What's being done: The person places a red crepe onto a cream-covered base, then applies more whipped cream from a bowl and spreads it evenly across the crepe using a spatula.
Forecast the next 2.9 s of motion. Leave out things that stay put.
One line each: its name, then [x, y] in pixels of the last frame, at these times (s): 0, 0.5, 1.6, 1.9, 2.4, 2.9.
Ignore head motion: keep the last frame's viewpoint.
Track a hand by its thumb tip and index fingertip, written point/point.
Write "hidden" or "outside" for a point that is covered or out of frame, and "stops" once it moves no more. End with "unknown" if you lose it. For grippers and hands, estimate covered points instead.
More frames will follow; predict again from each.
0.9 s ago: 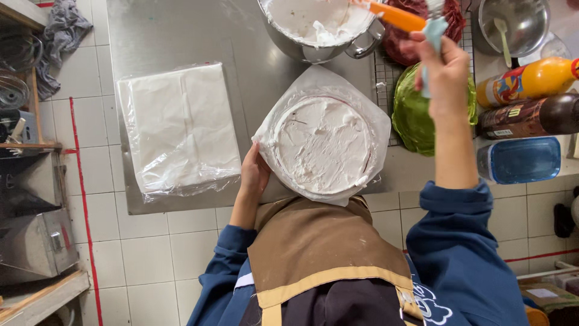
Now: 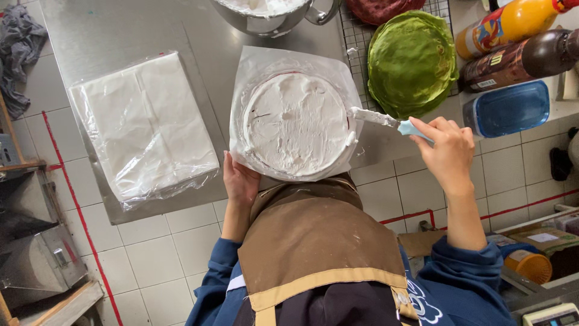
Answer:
icing spatula with light blue handle: [398, 125] [394, 141] [332, 40] [351, 62] [313, 181] [304, 186]
left hand: [225, 152]/[243, 139] [227, 156]/[248, 143] [240, 162]/[258, 149] [245, 165]/[258, 154] [248, 166]/[261, 156] [252, 170]/[265, 162]
right hand: [410, 136]/[409, 117] [406, 156]/[408, 138] [354, 54]/[335, 74] [370, 69]/[356, 91] [341, 187]/[320, 174] [326, 198]/[311, 181]

